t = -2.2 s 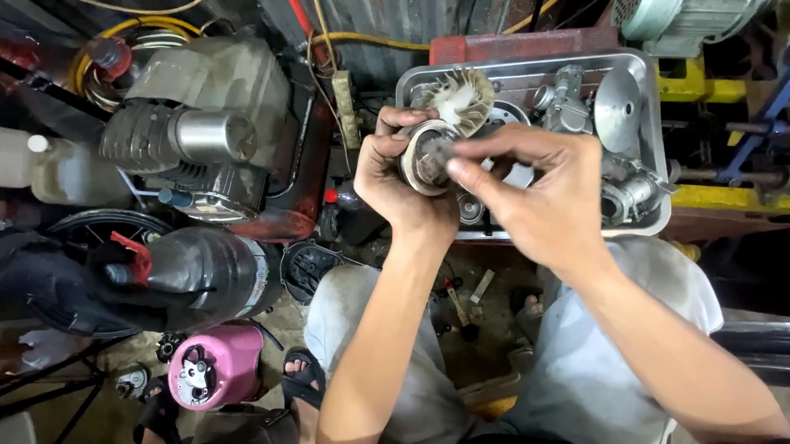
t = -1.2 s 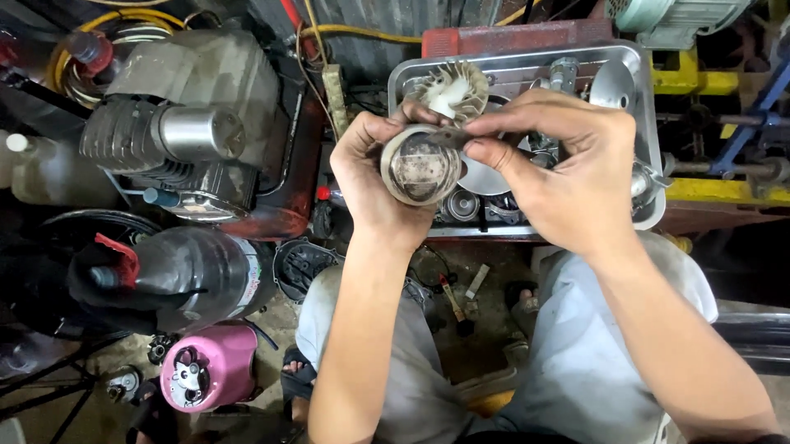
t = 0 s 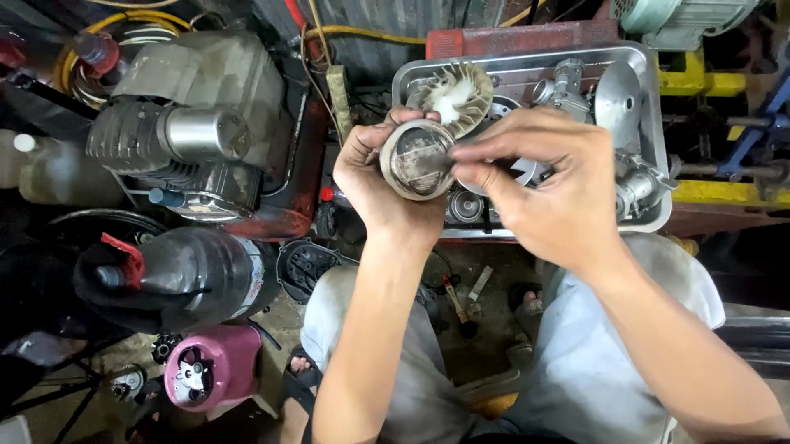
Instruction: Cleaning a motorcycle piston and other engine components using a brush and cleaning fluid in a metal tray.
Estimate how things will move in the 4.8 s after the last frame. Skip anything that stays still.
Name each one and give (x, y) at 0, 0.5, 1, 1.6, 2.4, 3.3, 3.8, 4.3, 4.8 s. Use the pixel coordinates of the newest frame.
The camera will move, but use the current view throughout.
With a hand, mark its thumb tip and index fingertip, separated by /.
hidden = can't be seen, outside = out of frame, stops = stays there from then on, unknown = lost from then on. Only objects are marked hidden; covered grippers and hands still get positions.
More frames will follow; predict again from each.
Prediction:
round metal piston: (418, 160) (420, 159) (421, 160) (419, 158) (434, 154) (559, 118) (524, 128) (514, 155) (494, 152)
flat metal scraper blade: (442, 157) (439, 161) (441, 157) (435, 174) (450, 171) (597, 137) (583, 148) (534, 143) (523, 141)
left hand: (387, 135)/(402, 123) (383, 136)/(395, 125) (386, 140)/(396, 124) (382, 140)/(392, 126) (395, 135)/(417, 123) (559, 71)/(574, 73) (514, 98)/(512, 98) (492, 127)/(495, 121) (470, 124)/(477, 120)
right hand: (449, 166)/(453, 156) (443, 169)/(447, 159) (451, 162)/(457, 153) (440, 173)/(443, 167) (454, 183)/(456, 173) (593, 154)/(605, 139) (584, 150)/(593, 140) (536, 146)/(546, 141) (527, 141)/(533, 142)

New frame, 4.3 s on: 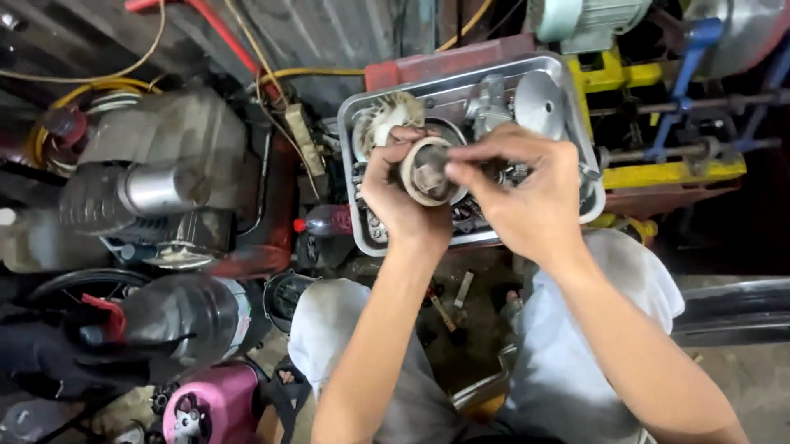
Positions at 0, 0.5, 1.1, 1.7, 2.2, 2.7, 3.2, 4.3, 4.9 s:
round metal piston: (433, 171) (417, 172) (415, 175) (405, 172) (398, 171) (411, 179) (412, 178) (404, 178) (398, 178)
flat metal scraper blade: (441, 160) (431, 161) (420, 188) (423, 179) (417, 187) (428, 165) (428, 167) (422, 170) (414, 176)
left hand: (409, 150)/(411, 145) (390, 150)/(397, 145) (392, 146)/(394, 140) (379, 147)/(387, 141) (372, 148)/(378, 138) (387, 155)/(391, 143) (388, 157)/(392, 148) (377, 165)/(378, 156) (370, 164)/(372, 156)
right hand: (444, 162)/(450, 157) (434, 160)/(439, 160) (424, 189)/(428, 181) (431, 180)/(432, 173) (428, 188)/(427, 181) (436, 171)/(440, 161) (432, 177)/(439, 164) (427, 177)/(433, 165) (420, 187)/(424, 173)

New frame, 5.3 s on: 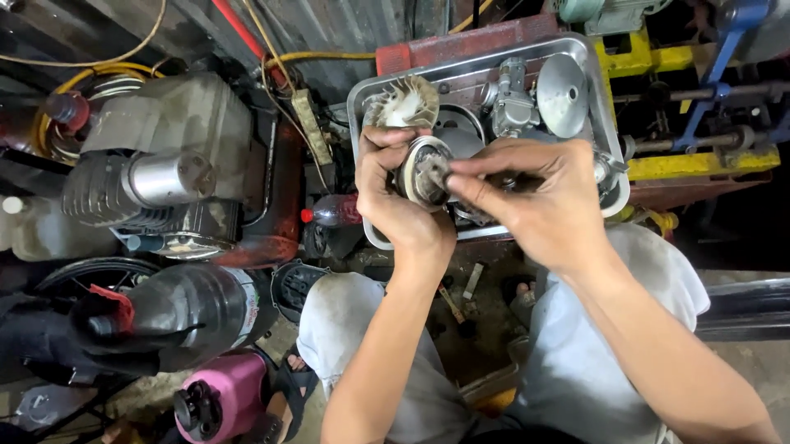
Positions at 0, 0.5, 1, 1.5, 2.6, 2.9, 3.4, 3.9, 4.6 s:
round metal piston: (426, 171) (445, 175) (532, 206) (453, 247) (487, 201) (476, 201) (478, 206) stops
flat metal scraper blade: (441, 174) (458, 170) (486, 214) (522, 272) (509, 190) (496, 196) (499, 199) (493, 205) (490, 215)
left hand: (397, 156)/(401, 144) (418, 154)/(425, 145) (504, 177)/(516, 191) (430, 202)/(450, 199) (464, 188)/(480, 180) (452, 189)/(464, 179) (455, 194)/(467, 183) (453, 198)/(463, 189) (452, 198)/(462, 190)
right hand: (446, 182)/(451, 166) (464, 180)/(472, 166) (564, 212)/(572, 195) (525, 282)/(529, 272) (514, 196)/(520, 190) (501, 205)/(504, 195) (506, 202)/(508, 197) (498, 211)/(505, 207) (497, 215)/(497, 215)

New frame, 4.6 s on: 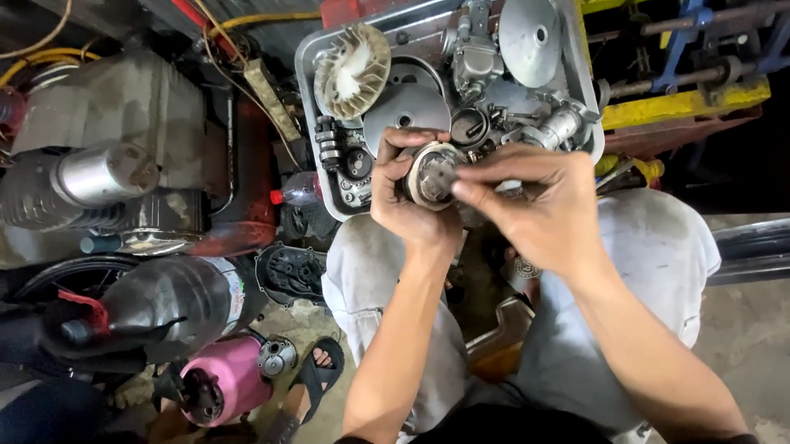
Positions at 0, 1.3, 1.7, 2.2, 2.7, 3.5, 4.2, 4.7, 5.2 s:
round metal piston: (437, 176) (449, 178) (459, 175) (442, 182) (440, 186) (431, 182) (425, 180) (428, 181) (438, 183)
flat metal scraper blade: (447, 180) (464, 162) (471, 156) (474, 167) (480, 172) (479, 172) (457, 182) (447, 190) (465, 194)
left hand: (407, 164)/(417, 154) (434, 151)/(451, 147) (441, 133)/(465, 134) (429, 140)/(432, 150) (424, 147)/(430, 152) (412, 145)/(424, 149) (398, 147)/(407, 142) (400, 152)/(405, 148) (423, 143)/(435, 154)
right hand: (455, 179)/(454, 180) (474, 164)/(479, 159) (481, 159)/(488, 145) (486, 159)/(489, 160) (506, 150)/(491, 173) (487, 157)/(494, 168) (460, 182)/(469, 174) (449, 195)/(458, 183) (481, 177)/(474, 195)

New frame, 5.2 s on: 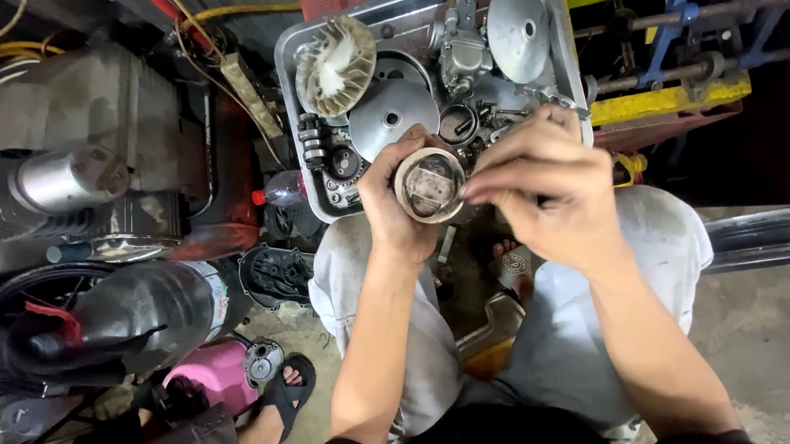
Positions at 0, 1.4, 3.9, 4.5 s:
round metal piston: (430, 185) (436, 185) (318, 260) (335, 198)
flat metal scraper blade: (459, 197) (449, 201) hidden (332, 136)
left hand: (414, 143)/(427, 154) (419, 146)/(424, 153) (253, 212)/(253, 235) (274, 165)/(300, 93)
right hand: (475, 179)/(468, 198) (475, 168)/(455, 201) (409, 277)/(398, 272) (428, 270)/(427, 274)

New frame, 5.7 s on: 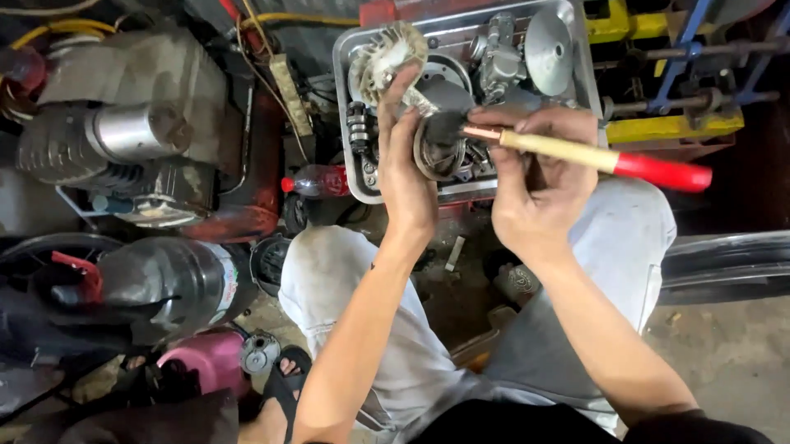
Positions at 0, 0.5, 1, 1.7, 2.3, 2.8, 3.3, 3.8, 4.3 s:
round metal piston: (439, 148) (422, 144) (417, 144) (430, 152) (411, 151) (417, 154) (423, 170) (415, 169) (419, 161)
flat metal scraper blade: (418, 100) (409, 101) (407, 100) (427, 104) (417, 101) (432, 98) (452, 107) (526, 74) (476, 154)
paintbrush with red-tipped wooden handle: (562, 150) (519, 191) (539, 164) (545, 164) (462, 274) (442, 290) (434, 296) stops
left hand: (417, 112)/(417, 77) (409, 115)/(410, 76) (400, 114)/(406, 74) (410, 115)/(428, 79) (386, 116)/(408, 71) (400, 113)/(428, 69) (409, 123)/(451, 76) (401, 126)/(445, 118) (393, 128)/(417, 132)
right hand: (495, 139)/(524, 133) (464, 176)/(468, 175) (483, 162)/(485, 156) (472, 147)/(486, 139) (479, 287)/(470, 285) (458, 291)/(457, 290) (470, 119)/(467, 95) (530, 109)/(526, 104) (498, 162)/(497, 151)

